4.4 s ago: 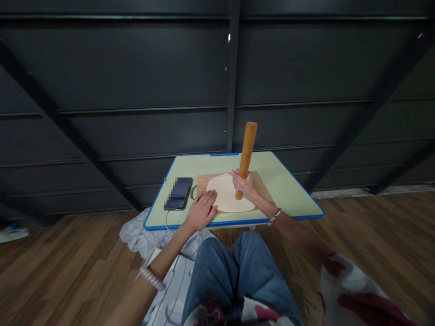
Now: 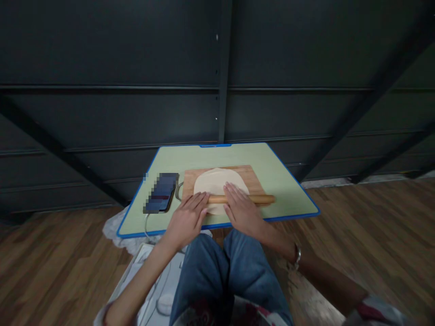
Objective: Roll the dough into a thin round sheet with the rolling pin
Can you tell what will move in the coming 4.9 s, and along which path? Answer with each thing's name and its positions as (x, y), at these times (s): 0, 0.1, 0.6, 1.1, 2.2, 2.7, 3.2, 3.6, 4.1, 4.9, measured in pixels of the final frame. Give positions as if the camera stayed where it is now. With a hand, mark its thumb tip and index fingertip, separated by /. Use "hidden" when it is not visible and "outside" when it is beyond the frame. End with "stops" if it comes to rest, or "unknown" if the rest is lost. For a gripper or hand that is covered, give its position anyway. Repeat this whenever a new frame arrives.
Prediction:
wooden rolling pin: (231, 199) (233, 201) (223, 182) (228, 194) (229, 194) (225, 187) (225, 184) (226, 192) (228, 191) (229, 184)
left hand: (207, 208)/(211, 194) (207, 215)/(211, 199) (210, 179)/(210, 173) (201, 203)/(208, 192) (194, 221)/(201, 204) (193, 210)/(189, 193) (193, 212)/(186, 193) (194, 216)/(189, 195) (214, 196)/(208, 178) (213, 171)/(209, 163)
right hand: (227, 204)/(225, 187) (226, 209)/(224, 191) (218, 162)/(223, 157) (218, 193)/(215, 179) (208, 198)/(200, 187) (193, 186)/(188, 176) (190, 183)/(184, 176) (196, 210)/(184, 195) (215, 199)/(208, 182) (220, 170)/(217, 163)

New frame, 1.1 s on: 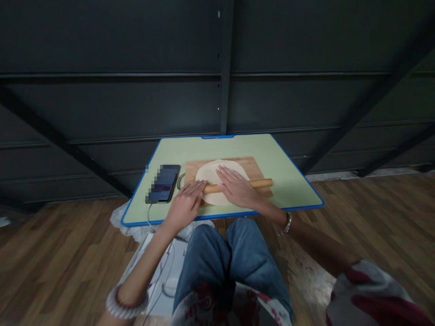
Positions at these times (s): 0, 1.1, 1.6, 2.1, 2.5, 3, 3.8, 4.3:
wooden rolling pin: (229, 187) (230, 186) (226, 179) (226, 177) (227, 184) (229, 184) (230, 176) (230, 177)
left hand: (202, 195)/(209, 184) (195, 212)/(202, 196) (194, 202)/(190, 185) (194, 204)/(187, 185) (195, 208)/(190, 187) (215, 188)/(208, 170) (214, 163)/(210, 155) (213, 162)/(210, 157)
right hand: (219, 185)/(216, 171) (208, 190)/(200, 180) (193, 178)/(188, 168) (191, 176)/(185, 168) (197, 202)/(185, 187) (216, 191)/(208, 174) (221, 163)/(218, 156) (220, 162)/(219, 155)

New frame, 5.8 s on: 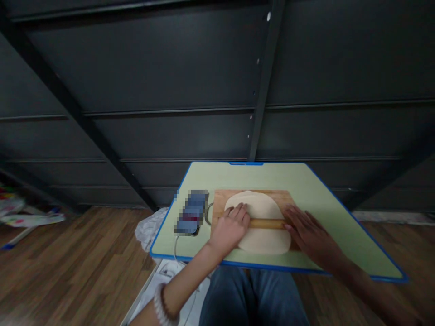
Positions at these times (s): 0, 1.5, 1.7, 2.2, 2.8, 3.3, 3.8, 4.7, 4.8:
wooden rolling pin: (262, 224) (254, 197) (258, 203) (265, 227) (260, 205) (253, 194) (254, 197) (259, 218) (256, 215)
left hand: (248, 226)/(248, 217) (246, 185)/(239, 180) (250, 195)/(243, 185) (257, 244)/(249, 219) (261, 207)/(253, 193) (252, 180)/(248, 183) (245, 187)/(239, 178) (257, 241)/(242, 220) (254, 232)/(238, 213)
right hand: (288, 228)/(283, 210) (260, 185)/(256, 182) (265, 195)/(263, 188) (280, 248)/(277, 224) (265, 199)/(265, 189) (254, 182)/(255, 179) (258, 187)/(257, 182) (269, 218)/(259, 206) (267, 214)/(258, 203)

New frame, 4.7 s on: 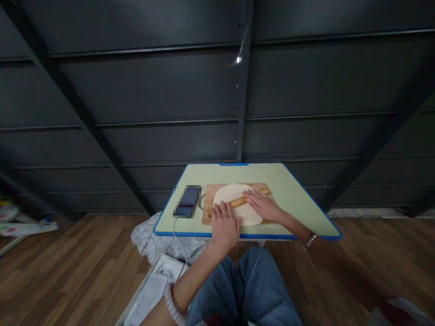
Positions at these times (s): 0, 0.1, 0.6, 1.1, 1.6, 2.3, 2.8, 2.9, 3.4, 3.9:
wooden rolling pin: (240, 201) (238, 199) (235, 194) (235, 191) (237, 191) (235, 197) (237, 205) (238, 206) (239, 205) (234, 195)
left hand: (237, 216)/(227, 203) (236, 211)/(224, 198) (226, 193)/(220, 185) (226, 179)/(224, 176) (226, 178)/(225, 172) (232, 211)/(222, 195) (246, 232)/(230, 209) (248, 229)/(231, 209) (245, 215)/(228, 199) (233, 195)/(220, 183)
right hand: (247, 200)/(241, 193) (246, 197)/(240, 191) (239, 192)/(235, 185) (236, 188)/(235, 181) (237, 183)/(239, 179) (239, 195)/(233, 190) (245, 203)/(238, 200) (247, 205)/(239, 201) (247, 205)/(239, 198) (234, 192)/(229, 186)

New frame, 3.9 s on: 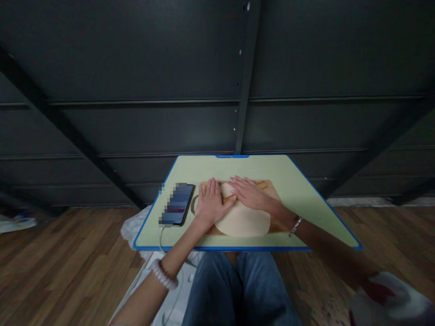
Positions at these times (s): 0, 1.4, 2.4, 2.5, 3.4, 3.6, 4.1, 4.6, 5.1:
wooden rolling pin: (235, 197) (231, 192) (249, 215) (244, 212) (240, 183) (241, 183) (241, 189) (239, 199) (235, 206)
left hand: (234, 198)/(217, 181) (223, 188)/(212, 179) (271, 244)/(254, 218) (265, 235)/(250, 211) (248, 176)/(238, 166) (245, 175)/(239, 166) (243, 187)/(236, 176) (231, 203)/(230, 194) (224, 207)/(220, 205)
right hand: (234, 192)/(228, 184) (227, 173)/(226, 170) (273, 214)/(266, 201) (272, 213)/(264, 202) (250, 174)/(250, 174) (252, 175)/(252, 173) (251, 189)/(253, 184) (252, 211)/(249, 199) (254, 207)/(246, 200)

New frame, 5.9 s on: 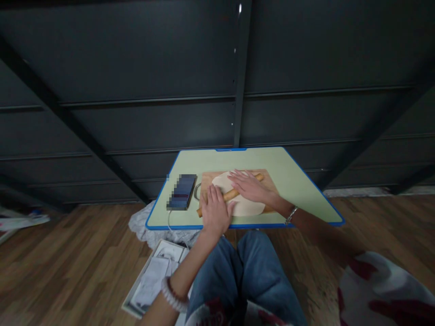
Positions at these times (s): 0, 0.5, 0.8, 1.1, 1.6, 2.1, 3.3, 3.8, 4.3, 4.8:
wooden rolling pin: (232, 194) (226, 187) (228, 187) (230, 190) (236, 196) (239, 201) (223, 178) (226, 182) (232, 201) (226, 182)
left hand: (233, 201)/(217, 187) (219, 174)/(214, 169) (215, 174)/(210, 168) (217, 186)/(211, 177) (237, 209)/(225, 193) (253, 219)/(238, 201) (211, 159)/(208, 166) (214, 169)/(212, 172) (226, 216)/(223, 198) (223, 174)/(220, 172)
right hand: (234, 185)/(227, 177) (226, 176)/(222, 169) (225, 175)/(223, 169) (228, 180)/(223, 173) (235, 185)/(229, 179) (243, 197)/(238, 186) (216, 158)/(218, 161) (221, 167)/(221, 167) (237, 217)/(230, 200) (227, 173)/(226, 172)

